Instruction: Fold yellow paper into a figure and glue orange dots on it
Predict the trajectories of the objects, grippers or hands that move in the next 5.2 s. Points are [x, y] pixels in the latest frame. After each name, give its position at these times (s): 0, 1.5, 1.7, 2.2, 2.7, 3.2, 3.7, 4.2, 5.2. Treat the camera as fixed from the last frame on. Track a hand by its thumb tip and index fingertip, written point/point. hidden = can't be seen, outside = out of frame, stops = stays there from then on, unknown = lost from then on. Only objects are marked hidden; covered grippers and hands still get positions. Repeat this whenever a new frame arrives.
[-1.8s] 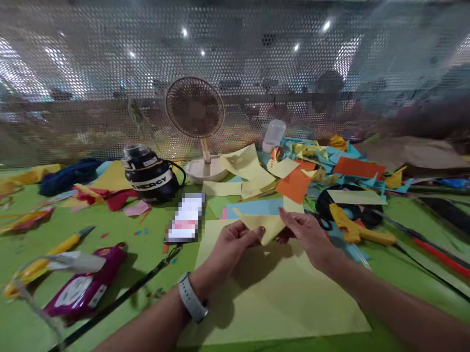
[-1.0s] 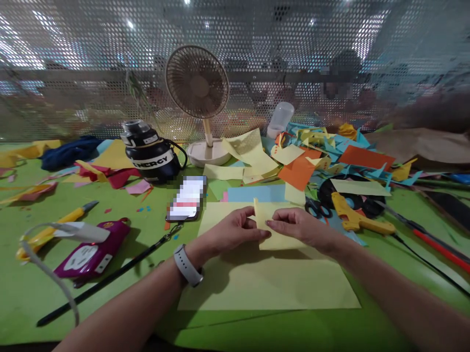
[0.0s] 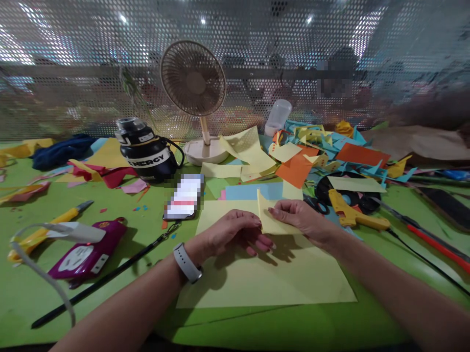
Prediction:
folded yellow paper figure: [270, 219] [267, 220] [267, 218] [263, 213] [261, 206] [260, 204] [257, 200] [257, 204] [258, 204]
left hand: [264, 222]/[259, 233] [276, 238]/[273, 242] [274, 238]/[271, 241] [269, 228]/[267, 227] [267, 221]/[266, 217] [266, 220]/[263, 220] [262, 213]/[251, 217] [263, 216]/[259, 216] [257, 219]/[251, 207]
right hand: [271, 209]/[276, 219] [266, 219]/[275, 228] [266, 217]/[275, 225] [268, 212]/[273, 219] [267, 221]/[271, 220] [267, 222]/[271, 220] [276, 207]/[285, 213] [268, 214]/[279, 223] [269, 212]/[278, 222]

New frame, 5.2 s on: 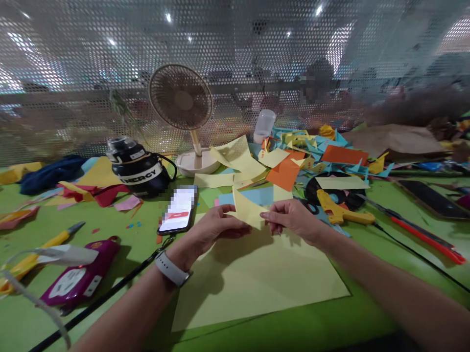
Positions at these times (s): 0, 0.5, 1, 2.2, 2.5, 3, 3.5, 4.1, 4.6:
folded yellow paper figure: [249, 210] [244, 221] [253, 210] [240, 204] [241, 204] [242, 204] [244, 204] [237, 198] [235, 196]
black-handled scissors: [307, 204] [307, 204] [307, 204] [307, 204] [307, 204] [299, 203] [303, 206] [292, 221] [267, 238]
left hand: [248, 224]/[243, 213] [244, 217]/[243, 216] [240, 210]/[244, 208] [238, 208]/[237, 211] [239, 209]/[238, 210] [239, 209]/[239, 209] [239, 209]/[241, 207] [232, 205]/[234, 203] [227, 203]/[230, 199]
right hand: [259, 216]/[268, 225] [259, 217]/[263, 223] [262, 213]/[282, 223] [390, 141]/[382, 134] outside/[469, 87] [301, 210]/[304, 209] [306, 211]/[315, 217] [301, 231]/[305, 234] [268, 252]/[277, 255]

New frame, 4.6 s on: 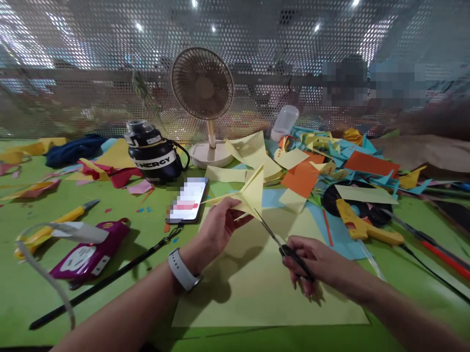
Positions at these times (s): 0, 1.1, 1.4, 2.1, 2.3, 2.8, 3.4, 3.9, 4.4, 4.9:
folded yellow paper figure: [249, 196] [252, 198] [253, 198] [254, 197] [254, 198] [254, 198] [254, 199] [254, 199] [254, 200] [257, 202]
left hand: [240, 201]/[243, 198] [244, 205]/[246, 199] [245, 206]/[246, 199] [246, 207]/[246, 202] [246, 207]/[247, 201] [245, 207]/[247, 200] [246, 208]/[245, 202] [246, 207]/[247, 201] [246, 208]/[245, 204] [248, 211]/[249, 205]
right hand: [280, 262]/[288, 265] [281, 251]/[291, 262] stops

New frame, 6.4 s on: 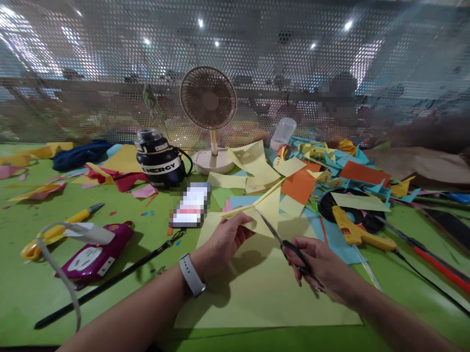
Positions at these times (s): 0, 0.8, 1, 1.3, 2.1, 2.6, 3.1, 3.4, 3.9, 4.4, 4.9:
folded yellow paper figure: [264, 209] [266, 209] [266, 209] [267, 210] [260, 211] [249, 201] [255, 208] [264, 216] [275, 246] [273, 247] [268, 248]
black-handled scissors: [283, 243] [283, 242] [282, 242] [282, 242] [280, 244] [297, 211] [272, 195] stops
left hand: [252, 218]/[250, 219] [255, 221]/[253, 221] [254, 221]/[252, 222] [255, 221]/[251, 220] [250, 211]/[246, 210] [239, 202]/[231, 203] [244, 209]/[238, 208] [253, 213]/[248, 211] [269, 242]/[263, 251] [257, 246]/[255, 249] [253, 245]/[257, 243]
right hand: [279, 251]/[290, 261] [281, 250]/[289, 261] [281, 249]/[289, 260] [280, 248]/[288, 260] [287, 260]/[288, 268] [295, 212]/[297, 220] [352, 198]/[340, 191] [388, 225]/[383, 199] [293, 257]/[282, 257] [287, 249]/[279, 251] [278, 240]/[273, 243]

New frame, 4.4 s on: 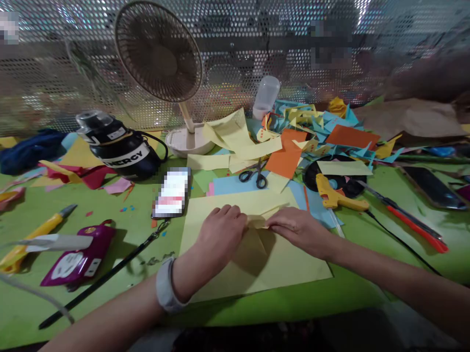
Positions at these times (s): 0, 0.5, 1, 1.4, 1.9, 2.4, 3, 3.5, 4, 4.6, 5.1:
folded yellow paper figure: [257, 225] [254, 225] [252, 224] [254, 222] [252, 218] [252, 218] [252, 218] [252, 217] [251, 218] [256, 217] [255, 217]
left hand: [242, 226]/[241, 228] [239, 225]/[244, 222] [239, 223]/[243, 220] [240, 234]/[247, 228] [249, 243]/[258, 228] [261, 252]/[258, 231] [262, 252]/[258, 229] [264, 254]/[256, 229] [265, 256]/[256, 229] [266, 258]/[257, 231] [267, 259]/[259, 229]
right hand: [270, 226]/[262, 228] [262, 218]/[258, 221] [263, 218]/[258, 216] [261, 216]/[259, 211] [260, 215]/[257, 210] [259, 216]/[257, 211] [258, 216]/[255, 212] [259, 216]/[254, 212] [258, 215]/[254, 211] [265, 219]/[266, 218] [266, 219]/[266, 221]

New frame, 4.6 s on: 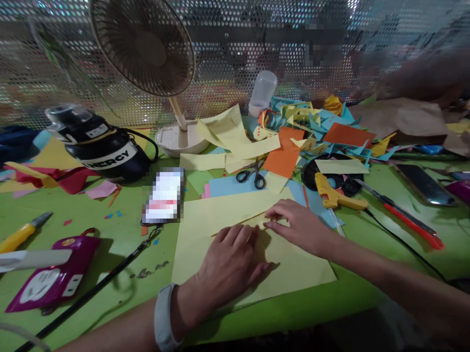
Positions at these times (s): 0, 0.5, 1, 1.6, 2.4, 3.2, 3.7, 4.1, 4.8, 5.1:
folded yellow paper figure: [256, 220] [255, 219] [256, 220] [256, 220] [258, 221] [260, 223] [262, 225] [257, 225] [252, 237] [255, 235]
left hand: [269, 263]/[257, 234] [269, 265]/[259, 232] [270, 265]/[258, 233] [272, 265]/[259, 233] [267, 263]/[257, 235] [266, 243]/[255, 233] [269, 233]/[251, 253] [247, 222]/[244, 223] [249, 254]/[254, 218] [245, 245]/[250, 246]
right hand: [266, 221]/[266, 220] [267, 221]/[266, 224] [266, 220]/[266, 223] [266, 220]/[266, 223] [260, 231]/[276, 234] [269, 230]/[281, 231] [269, 232]/[284, 231] [267, 232]/[283, 230] [256, 246]/[274, 249] [260, 246]/[275, 246]

